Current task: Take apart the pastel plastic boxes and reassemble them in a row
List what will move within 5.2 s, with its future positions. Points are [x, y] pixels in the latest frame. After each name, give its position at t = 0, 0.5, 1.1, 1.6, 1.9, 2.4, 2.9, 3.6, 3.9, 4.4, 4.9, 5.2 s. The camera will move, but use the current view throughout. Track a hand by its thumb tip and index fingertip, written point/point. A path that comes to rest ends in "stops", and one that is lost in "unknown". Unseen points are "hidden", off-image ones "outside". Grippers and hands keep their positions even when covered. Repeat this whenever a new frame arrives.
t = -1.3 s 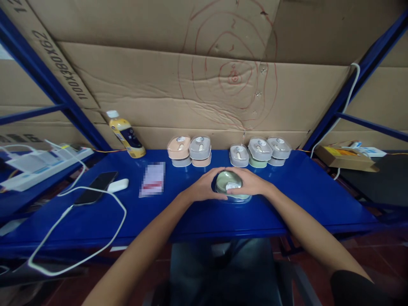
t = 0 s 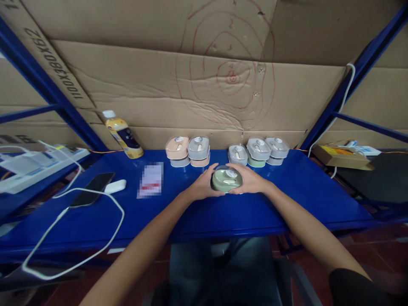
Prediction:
green plastic soap box: [226, 179] [227, 177] [231, 184] [230, 190] [230, 190] [230, 190] [228, 190] [230, 176] [227, 180] [226, 173] [222, 165] [221, 162]
clear plastic lid with sticker: [228, 177] [228, 173] [233, 178] [235, 178] [237, 165] [233, 177] [229, 185] [232, 172] [227, 177] [227, 170] [222, 162] [221, 159]
cream plastic base tray: hidden [231, 191] [214, 171] [214, 170] [215, 170] [214, 171] [215, 171] [226, 189] hidden hidden hidden hidden
left hand: [225, 195]/[220, 163] [221, 194]/[219, 164] [211, 181]/[210, 164] [213, 180]/[210, 164] [213, 180]/[211, 164] [213, 180]/[209, 167] [213, 180]/[209, 168] [222, 193]/[219, 166] [225, 195]/[222, 167] [216, 181]/[213, 165] [215, 174]/[214, 171] [216, 175]/[217, 166]
right hand: [230, 195]/[224, 165] [229, 189]/[226, 162] [239, 197]/[227, 169] [236, 196]/[226, 167] [236, 175]/[234, 159] [235, 193]/[226, 167] [234, 205]/[221, 176] [234, 188]/[229, 161] [229, 195]/[225, 166] [228, 189]/[233, 161] [230, 177]/[232, 171] [224, 183]/[224, 180]

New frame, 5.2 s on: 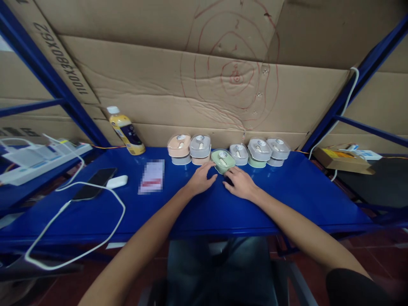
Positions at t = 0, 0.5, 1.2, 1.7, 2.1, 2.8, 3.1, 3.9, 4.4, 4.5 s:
clear plastic lid with sticker: [222, 158] [220, 150] stops
grey plastic soap box: [200, 147] [200, 147] [202, 144] [204, 144] [200, 135] [226, 171] [229, 183] [228, 179] [226, 175] [227, 175]
clear plastic lid with sticker: [200, 142] [200, 142] [202, 140] [204, 139] [200, 131] [226, 167] [230, 178] [246, 158] [244, 155] [244, 154]
left hand: [216, 174]/[218, 165] [211, 162]/[213, 153] [209, 152]/[202, 138] [209, 154]/[204, 137] [208, 145]/[196, 128] [222, 185]/[229, 165] [226, 197]/[233, 171] [224, 192]/[227, 175] [223, 184]/[226, 177] [223, 182]/[225, 175]
right hand: [224, 182]/[224, 179] [219, 182]/[219, 172] [219, 165]/[217, 153] [220, 162]/[216, 153] [220, 160]/[216, 153] [228, 185]/[230, 151] [229, 195]/[225, 165] [240, 167]/[242, 153] [241, 162]/[245, 149] [241, 162]/[245, 149]

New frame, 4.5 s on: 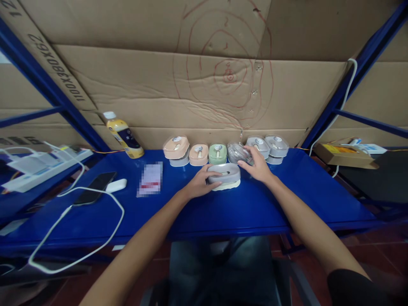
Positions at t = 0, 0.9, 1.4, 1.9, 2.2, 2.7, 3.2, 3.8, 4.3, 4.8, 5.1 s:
grey plastic soap box: [224, 175] [225, 175] [227, 178] [226, 178] [226, 179] [225, 175] [235, 145] [236, 147] stops
clear plastic lid with sticker: [240, 154] [243, 154] [228, 172] [227, 175] [226, 175] [225, 171] [235, 141] [235, 142] stops
peach plastic soap box: [198, 155] [198, 155] [198, 155] [198, 155] [198, 155] [198, 155] [198, 155] [197, 163] [203, 170] [222, 181] [224, 180]
clear plastic lid with sticker: [198, 150] [198, 150] [198, 150] [198, 150] [198, 150] [198, 150] [198, 150] [197, 159] [203, 166] [222, 178] [226, 175]
left hand: [220, 182]/[222, 176] [222, 185]/[223, 177] [224, 191]/[217, 161] [225, 193]/[220, 164] [225, 193]/[221, 165] [219, 185]/[215, 159] [204, 170]/[203, 154] [207, 169]/[199, 158] [206, 184]/[204, 167] [223, 197]/[223, 166] [223, 195]/[221, 163]
right hand: [238, 162]/[242, 148] [241, 158]/[243, 147] [229, 182]/[228, 162] [227, 189]/[223, 167] [228, 190]/[222, 167] [232, 186]/[227, 163] [230, 149]/[243, 137] [229, 149]/[243, 140] [227, 167]/[231, 163] [221, 197]/[220, 167] [228, 185]/[227, 164]

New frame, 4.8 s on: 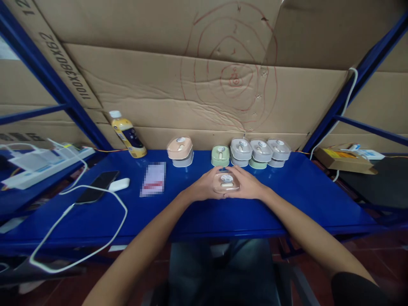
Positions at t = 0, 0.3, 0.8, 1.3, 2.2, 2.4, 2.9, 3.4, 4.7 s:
peach plastic soap box: [226, 183] [228, 181] [231, 175] [216, 159] [235, 182] [236, 182] [236, 184] [236, 185] [203, 165]
clear plastic lid with sticker: [226, 179] [229, 176] [250, 162] [254, 160] [236, 178] [236, 178] [237, 180] [236, 181] [203, 160]
cream plastic base tray: hidden [233, 191] [233, 191] [233, 191] [238, 193] [238, 193] [240, 195] [242, 197] hidden
left hand: [226, 198]/[227, 167] [226, 196]/[224, 165] [227, 184]/[231, 177] [214, 167]/[215, 167] [232, 197]/[225, 165] [232, 197]/[227, 165] [232, 199]/[232, 170] [234, 201]/[231, 168] [198, 176]/[198, 166]
right hand: [225, 198]/[223, 168] [232, 187]/[230, 166] [244, 168]/[245, 154] [248, 164]/[248, 152] [236, 192]/[231, 167] [235, 193]/[229, 169] [236, 195]/[230, 170] [237, 196]/[230, 171] [233, 183]/[232, 173]

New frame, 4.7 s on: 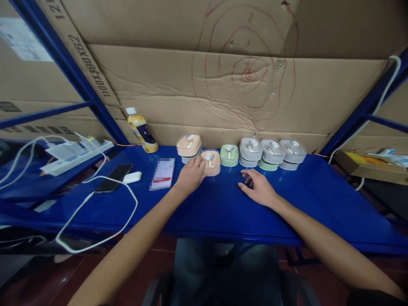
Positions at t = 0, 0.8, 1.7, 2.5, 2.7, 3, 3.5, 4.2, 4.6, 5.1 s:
peach plastic soap box: [210, 163] [210, 154] stops
peach plastic soap box: [189, 146] [190, 144] [238, 187] [236, 176] [224, 166] [224, 168] [240, 182] [242, 185] stops
clear plastic lid with sticker: [189, 141] [190, 139] [239, 184] [258, 165] [259, 163] [261, 165] [262, 164] [244, 183] stops
left hand: [206, 174]/[206, 164] [198, 150]/[181, 137] [235, 204]/[236, 169] [232, 187]/[237, 179] [224, 175]/[225, 169] [223, 175]/[224, 169] [235, 193]/[241, 182] [240, 202]/[233, 165] stops
right hand: [240, 184]/[240, 173] [240, 185]/[239, 177] [237, 203]/[235, 171] [251, 171]/[255, 154] [253, 167]/[257, 155] [253, 165]/[254, 162] [253, 167]/[254, 157] [241, 201]/[236, 174] [240, 203]/[233, 176] [242, 203]/[236, 170]

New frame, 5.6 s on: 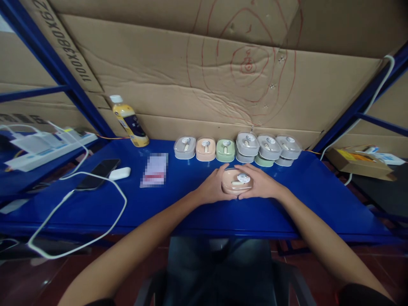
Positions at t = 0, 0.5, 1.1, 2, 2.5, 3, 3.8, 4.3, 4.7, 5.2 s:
peach plastic soap box: [237, 182] [233, 168] [229, 141] stops
clear plastic lid with sticker: [238, 179] [234, 165] [228, 137] stops
grey plastic soap box: [185, 149] [185, 149] [185, 149] [184, 144] [240, 180] [239, 180] [230, 155] [236, 168] [239, 181] [241, 179]
clear plastic lid with sticker: [185, 144] [185, 144] [185, 144] [184, 140] [241, 175] [240, 178] [265, 157] [262, 160] [249, 170] [243, 176]
left hand: [237, 200]/[231, 165] [229, 180]/[223, 154] [234, 145]/[218, 136] [193, 150]/[177, 138] [229, 193]/[244, 167] [235, 197]/[237, 162] [226, 165]/[227, 160] [232, 176]/[233, 170] [236, 196]/[239, 167] [241, 195]/[234, 161]
right hand: [239, 201]/[233, 166] [242, 179]/[246, 153] [256, 160]/[253, 154] [253, 162]/[250, 158] [240, 193]/[243, 157] [237, 195]/[236, 164] [254, 163]/[257, 147] [252, 165]/[255, 149] [244, 184]/[243, 157] [242, 196]/[236, 165]

